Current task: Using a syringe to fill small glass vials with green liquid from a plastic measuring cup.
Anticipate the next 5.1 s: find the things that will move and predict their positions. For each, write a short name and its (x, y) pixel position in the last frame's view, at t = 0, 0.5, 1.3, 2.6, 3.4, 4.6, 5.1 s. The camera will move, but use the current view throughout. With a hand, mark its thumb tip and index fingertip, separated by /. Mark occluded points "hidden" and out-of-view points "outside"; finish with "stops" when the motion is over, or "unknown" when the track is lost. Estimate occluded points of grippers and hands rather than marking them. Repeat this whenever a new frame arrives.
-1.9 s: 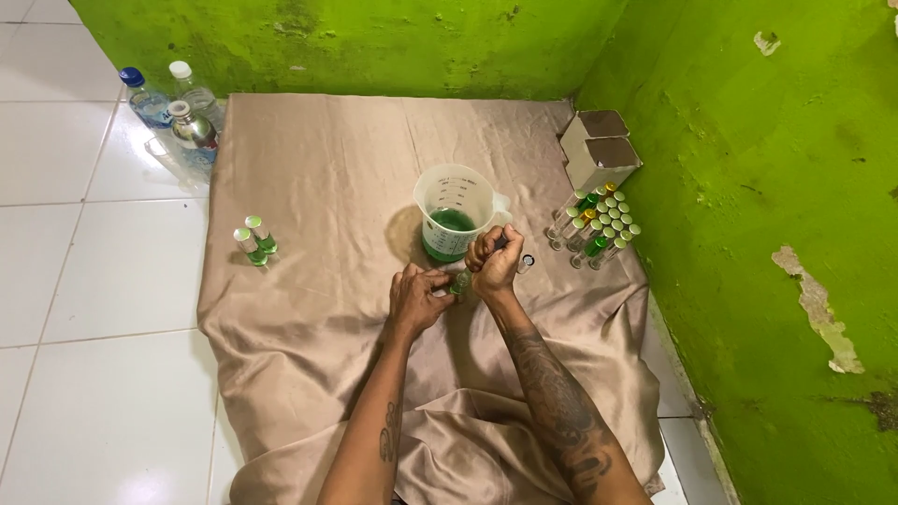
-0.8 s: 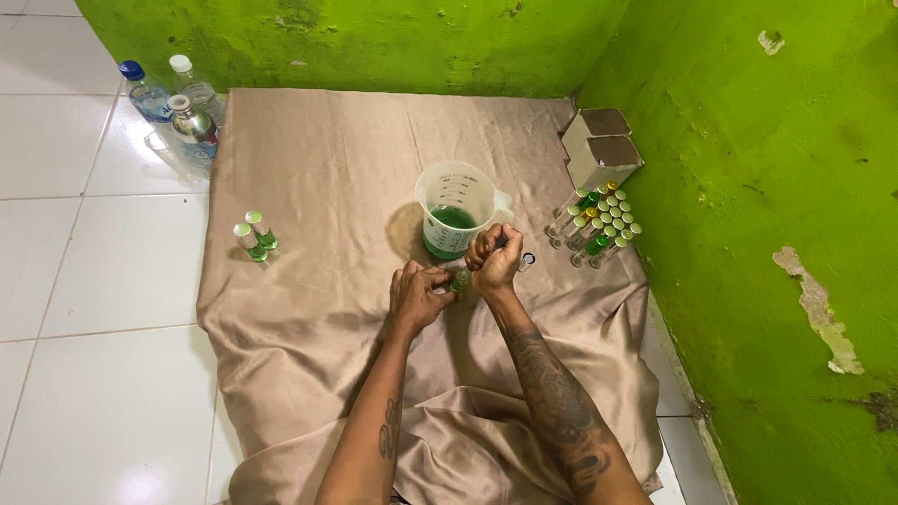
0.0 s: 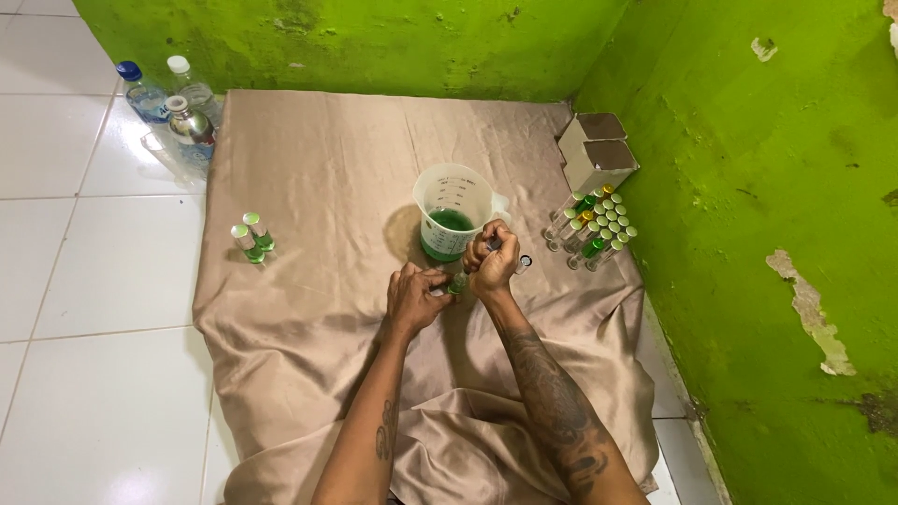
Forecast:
clear plastic syringe: (485, 251) (485, 250) (618, 403) (616, 404) (518, 215) (447, 203) (443, 195)
left hand: (455, 298)/(452, 278) (456, 297)/(450, 276) (453, 293)/(444, 267) (454, 294)/(444, 271) (437, 280)/(429, 259) (423, 200)/(423, 200) (435, 202)/(424, 197)
right hand: (503, 227)/(489, 236) (507, 228)/(489, 231) (653, 382)/(641, 374) (664, 381)/(636, 370) (524, 196)/(517, 187) (444, 199)/(442, 188) (443, 190)/(447, 180)

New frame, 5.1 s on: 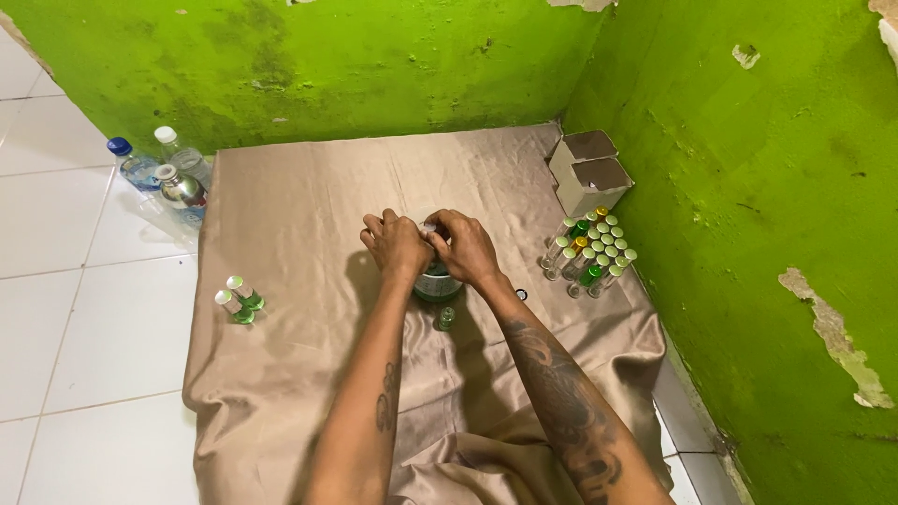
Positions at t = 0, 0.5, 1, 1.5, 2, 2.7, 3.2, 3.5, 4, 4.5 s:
clear plastic syringe: (431, 237) (455, 238) (478, 249) (496, 248) (501, 278) (492, 294) (493, 294) (494, 294) (492, 294) (484, 293)
left hand: (424, 243)/(413, 239) (406, 258)/(388, 243) (431, 319)/(425, 305) (456, 333)/(444, 310) (458, 339)/(449, 311) stops
right hand: (427, 234)/(431, 223) (455, 220)/(451, 213) (471, 254)/(469, 238) (516, 244)/(509, 231) (544, 259)/(502, 262) (522, 263)/(500, 297) (522, 264)/(500, 298) (521, 266)/(499, 298) (519, 265)/(497, 298) (514, 262)/(487, 278)

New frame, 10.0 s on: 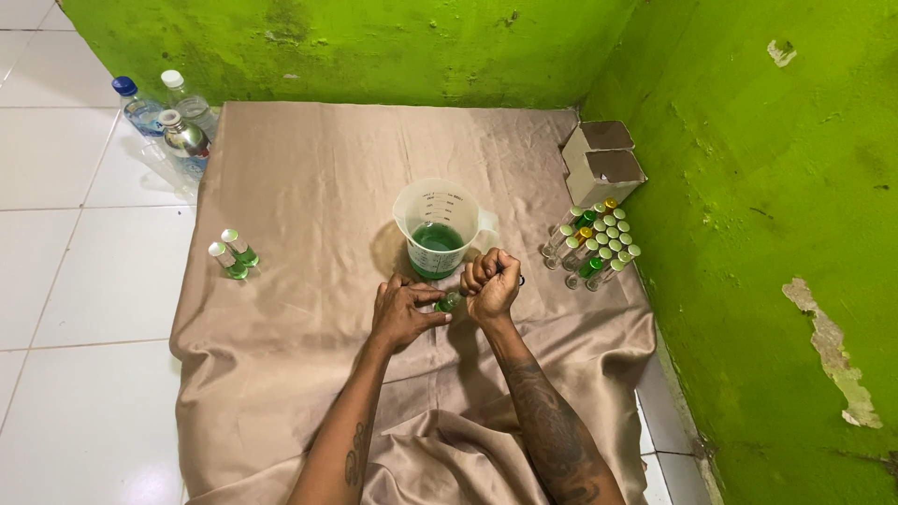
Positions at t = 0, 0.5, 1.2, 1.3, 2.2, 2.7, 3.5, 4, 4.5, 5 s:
clear plastic syringe: (487, 275) (487, 275) (484, 274) (484, 274) (495, 221) (439, 217) (434, 223) (442, 211) (461, 231) (491, 240)
left hand: (451, 321)/(443, 295) (451, 322)/(444, 294) (451, 322)/(444, 294) (451, 321)/(444, 294) (444, 325)/(440, 297) (388, 243)/(379, 246) (417, 219)/(410, 217) (382, 261)/(382, 258) (438, 314)/(427, 294) (446, 327)/(441, 293)
right hand: (505, 251)/(492, 272) (503, 250)/(492, 270) (501, 250)/(489, 269) (501, 249)/(489, 268) (512, 206)/(510, 200) (435, 212)/(440, 201) (435, 222)/(436, 213) (442, 205)/(448, 190) (465, 234)/(462, 220) (523, 224)/(512, 221)

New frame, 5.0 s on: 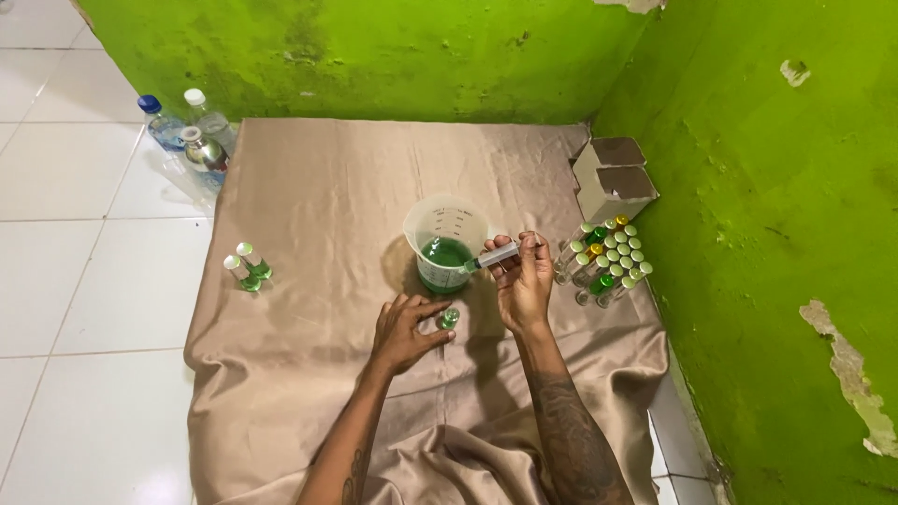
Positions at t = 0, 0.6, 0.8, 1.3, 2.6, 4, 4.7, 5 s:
clear plastic syringe: (500, 254) (501, 287) (498, 286) (491, 286) (507, 285) stops
right hand: (532, 239)/(521, 235) (540, 258)/(503, 285) (532, 258)/(497, 286) (515, 259)/(488, 289) (534, 262)/(511, 288) stops

